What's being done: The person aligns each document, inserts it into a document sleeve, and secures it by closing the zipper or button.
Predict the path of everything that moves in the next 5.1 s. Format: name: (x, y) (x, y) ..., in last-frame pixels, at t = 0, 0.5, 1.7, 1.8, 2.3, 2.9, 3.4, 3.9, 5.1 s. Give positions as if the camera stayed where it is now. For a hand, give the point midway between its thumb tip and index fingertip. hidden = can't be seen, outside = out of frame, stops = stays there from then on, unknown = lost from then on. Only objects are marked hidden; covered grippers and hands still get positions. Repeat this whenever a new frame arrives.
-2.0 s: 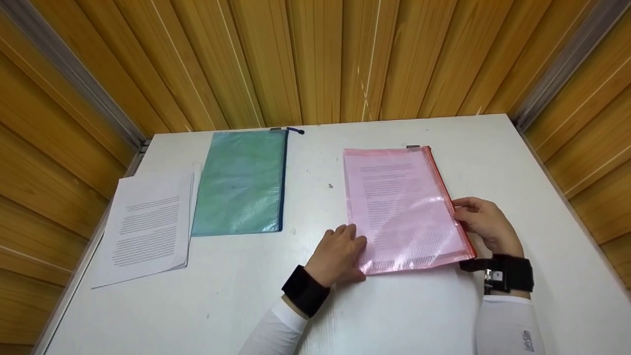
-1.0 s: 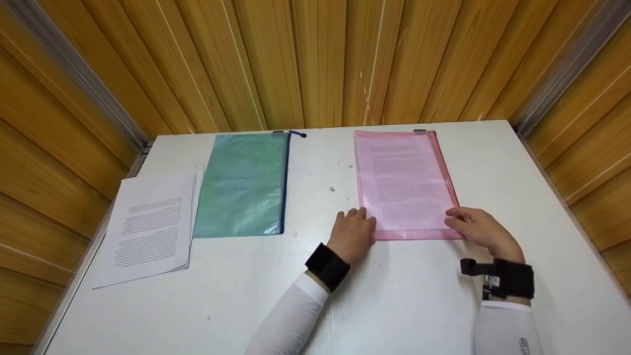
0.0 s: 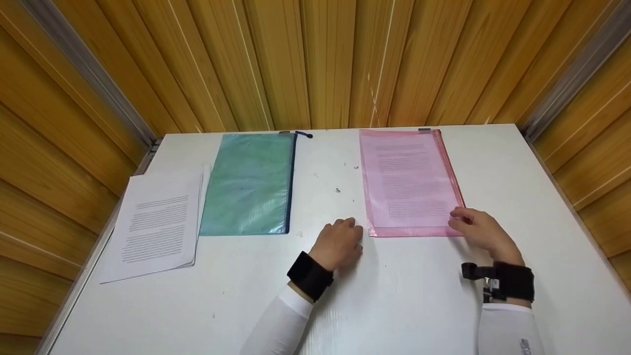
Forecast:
green sleeve with blue zipper: (250, 183) (250, 183) (251, 183) (251, 184) (260, 189) (274, 197) (280, 199) (290, 194) (321, 204)
left hand: (362, 245) (334, 240) (272, 233) (272, 236) (287, 242) (297, 241) (303, 223) (299, 209) (267, 204)
right hand: (454, 222) (451, 221) (312, 221) (310, 222) (310, 223) (317, 219) (331, 200) (344, 190) (406, 172)

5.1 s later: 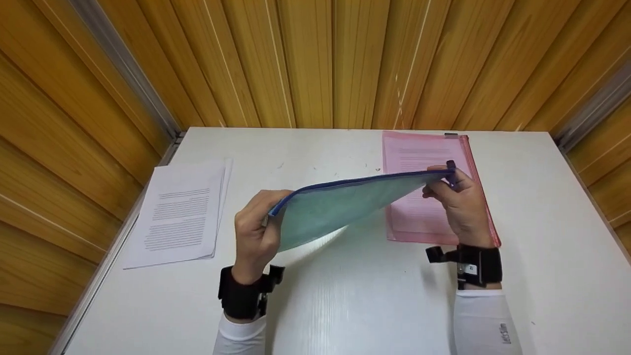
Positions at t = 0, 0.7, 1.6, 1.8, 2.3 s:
green sleeve with blue zipper: (345, 205) (357, 203) (362, 209) (353, 212) (343, 208)
left hand: (292, 203) (280, 190) (295, 188) (332, 192) (369, 184)
right hand: (433, 178) (452, 174) (450, 183) (445, 185) (424, 198)

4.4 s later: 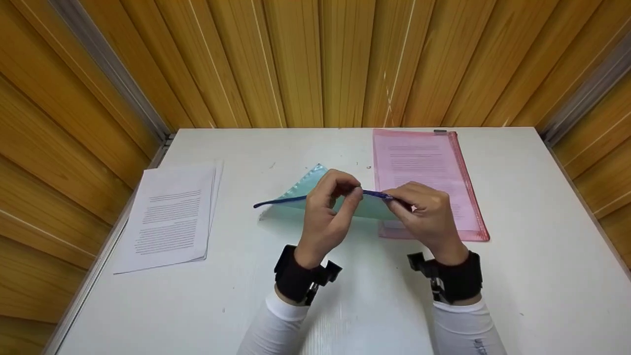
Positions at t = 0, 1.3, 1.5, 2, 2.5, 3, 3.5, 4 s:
left hand: (367, 192) (374, 206) (373, 208) (370, 209) (366, 206) (362, 205) stops
right hand: (392, 199) (385, 210) (385, 210) (387, 209) (393, 206) (397, 205) (400, 204) (406, 199)

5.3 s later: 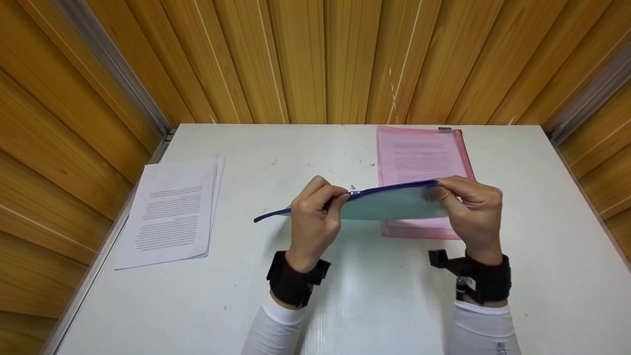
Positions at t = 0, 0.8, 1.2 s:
green sleeve with blue zipper: (353, 204) (380, 201) (381, 201)
left hand: (352, 197) (331, 191) (328, 191)
right hand: (439, 188) (468, 181) (469, 180)

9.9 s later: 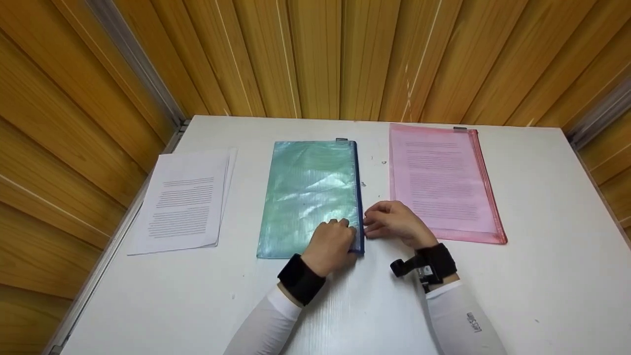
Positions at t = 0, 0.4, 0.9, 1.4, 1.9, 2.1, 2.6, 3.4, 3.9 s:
stack of printed white papers: (181, 201) (181, 201) (181, 201) (181, 201) (183, 199) (185, 200) (197, 203) (196, 194) (221, 174)
left hand: (358, 249) (348, 249) (272, 220) (168, 235) (160, 249) (162, 248) (166, 245) (152, 225) (173, 216)
right hand: (371, 221) (371, 222) (351, 217) (289, 227) (243, 243) (235, 242) (229, 245) (240, 245) (260, 218)

